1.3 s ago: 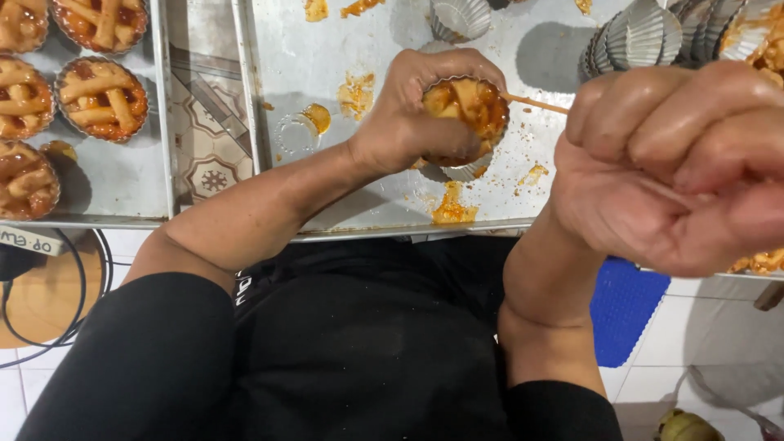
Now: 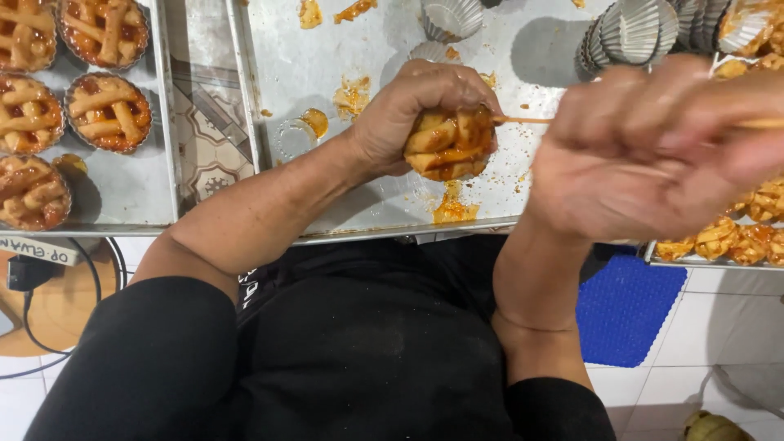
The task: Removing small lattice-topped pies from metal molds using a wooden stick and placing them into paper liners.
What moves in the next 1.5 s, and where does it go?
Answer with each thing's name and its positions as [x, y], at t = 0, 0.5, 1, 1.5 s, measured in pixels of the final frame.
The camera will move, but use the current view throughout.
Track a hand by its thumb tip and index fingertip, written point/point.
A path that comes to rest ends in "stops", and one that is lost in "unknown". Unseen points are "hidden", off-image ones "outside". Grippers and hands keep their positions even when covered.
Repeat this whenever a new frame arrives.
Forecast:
wooden stick: [539, 121] [556, 113] [568, 112] [580, 111]
small lattice-topped pie: [450, 143] [424, 154] stops
fluted metal pie mold: [451, 123] [468, 91] [500, 39] [547, 89]
left hand: [471, 98]/[496, 116] [495, 92]/[505, 84] [517, 47]/[520, 30] [560, 95]/[545, 75]
right hand: outside/[681, 150] [542, 106]/[572, 64] [545, 39]/[532, 64] [573, 86]/[558, 49]

